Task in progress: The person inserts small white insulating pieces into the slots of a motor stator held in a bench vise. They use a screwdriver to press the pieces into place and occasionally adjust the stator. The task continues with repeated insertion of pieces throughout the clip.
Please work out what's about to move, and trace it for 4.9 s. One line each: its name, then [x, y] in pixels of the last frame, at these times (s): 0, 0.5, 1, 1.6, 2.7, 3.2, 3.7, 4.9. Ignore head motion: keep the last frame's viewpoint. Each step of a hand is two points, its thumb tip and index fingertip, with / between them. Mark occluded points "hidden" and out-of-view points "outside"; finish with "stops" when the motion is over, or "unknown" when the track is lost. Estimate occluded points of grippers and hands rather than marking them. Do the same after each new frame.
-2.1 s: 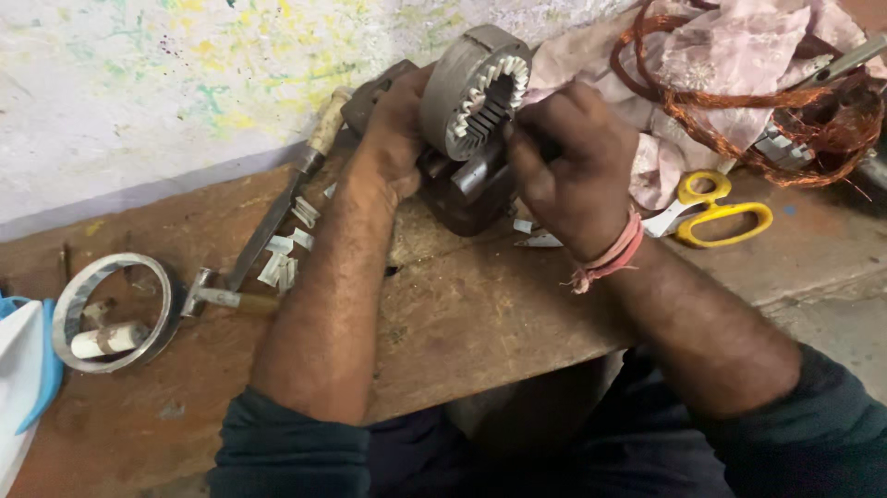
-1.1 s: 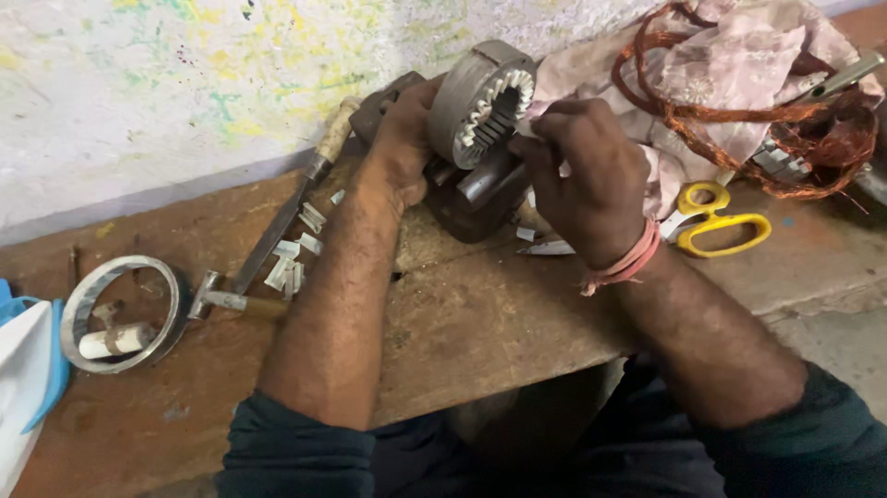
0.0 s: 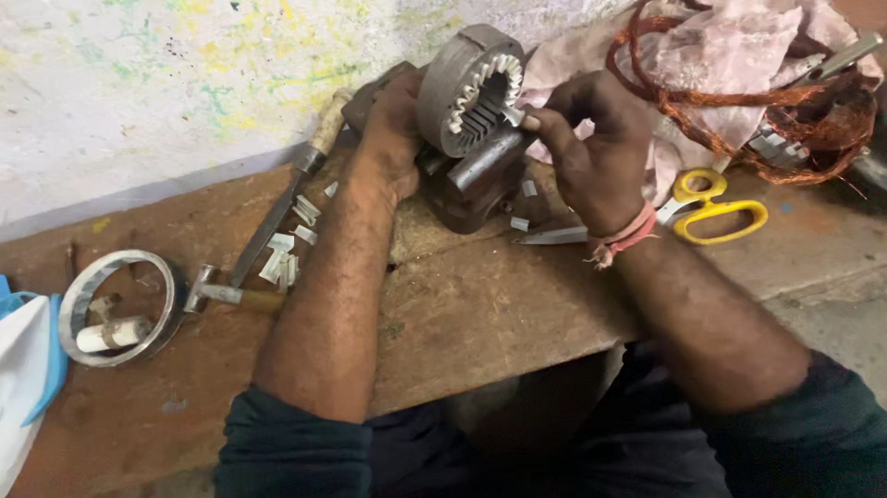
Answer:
left hand: [452, 100]/[471, 86] [435, 83]/[466, 71] [431, 91]/[458, 72] [434, 95]/[455, 67] [438, 85]/[463, 65] [453, 96]/[469, 76] [441, 97]/[456, 67] [393, 50]/[392, 42]
right hand: [531, 115]/[555, 115] [517, 106]/[548, 108] [514, 120]/[527, 110] [523, 111]/[538, 107] [522, 136]/[529, 123] [519, 137]/[520, 121] [518, 138]/[522, 121] [563, 102]/[567, 91]

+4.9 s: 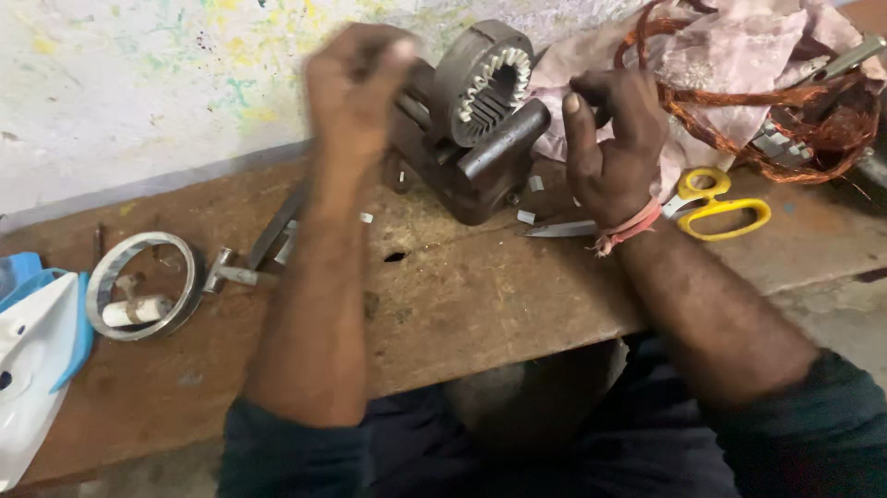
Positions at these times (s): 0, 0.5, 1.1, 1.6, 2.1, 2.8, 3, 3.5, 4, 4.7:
small white insulating piece: hidden hidden hidden hidden [451, 246] [494, 235] [497, 235] [491, 231] [497, 244] [498, 257]
left hand: [412, 46]/[410, 39] [313, 203]/[314, 187] [346, 212]/[329, 212] [334, 209]/[320, 182] [446, 265]/[442, 242] [486, 248]/[489, 228] [486, 248]/[489, 231] [480, 239]/[481, 222] [493, 246]/[486, 239] [485, 257]/[479, 242]
right hand: [573, 96]/[578, 85] [562, 99]/[571, 98] [559, 104]/[564, 107] [558, 105]/[565, 111] [559, 104]/[564, 109] [520, 252]/[512, 225] [511, 247]/[504, 230] [514, 246]/[510, 238] [510, 263]/[515, 251] [507, 266]/[499, 248]

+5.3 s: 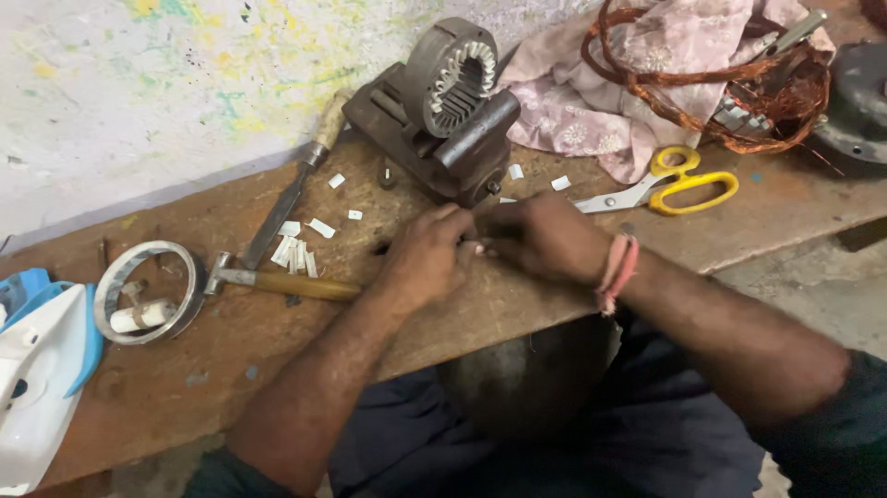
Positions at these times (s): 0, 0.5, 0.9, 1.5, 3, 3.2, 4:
yellow-handled scissors: [649, 185] [650, 182] [660, 209] [658, 254] [667, 260] [667, 240] [648, 219]
left hand: [473, 245]/[467, 232] [476, 256]/[479, 243] [478, 266]/[479, 256] [484, 256]/[492, 241] [486, 279]/[488, 238] [485, 306]/[481, 256] [487, 306]/[480, 267]
right hand: [492, 252]/[485, 230] [552, 227]/[539, 206] [562, 239]/[530, 210] [546, 276]/[516, 230] [555, 284]/[529, 239] [544, 254]/[526, 228] [508, 247]/[493, 224]

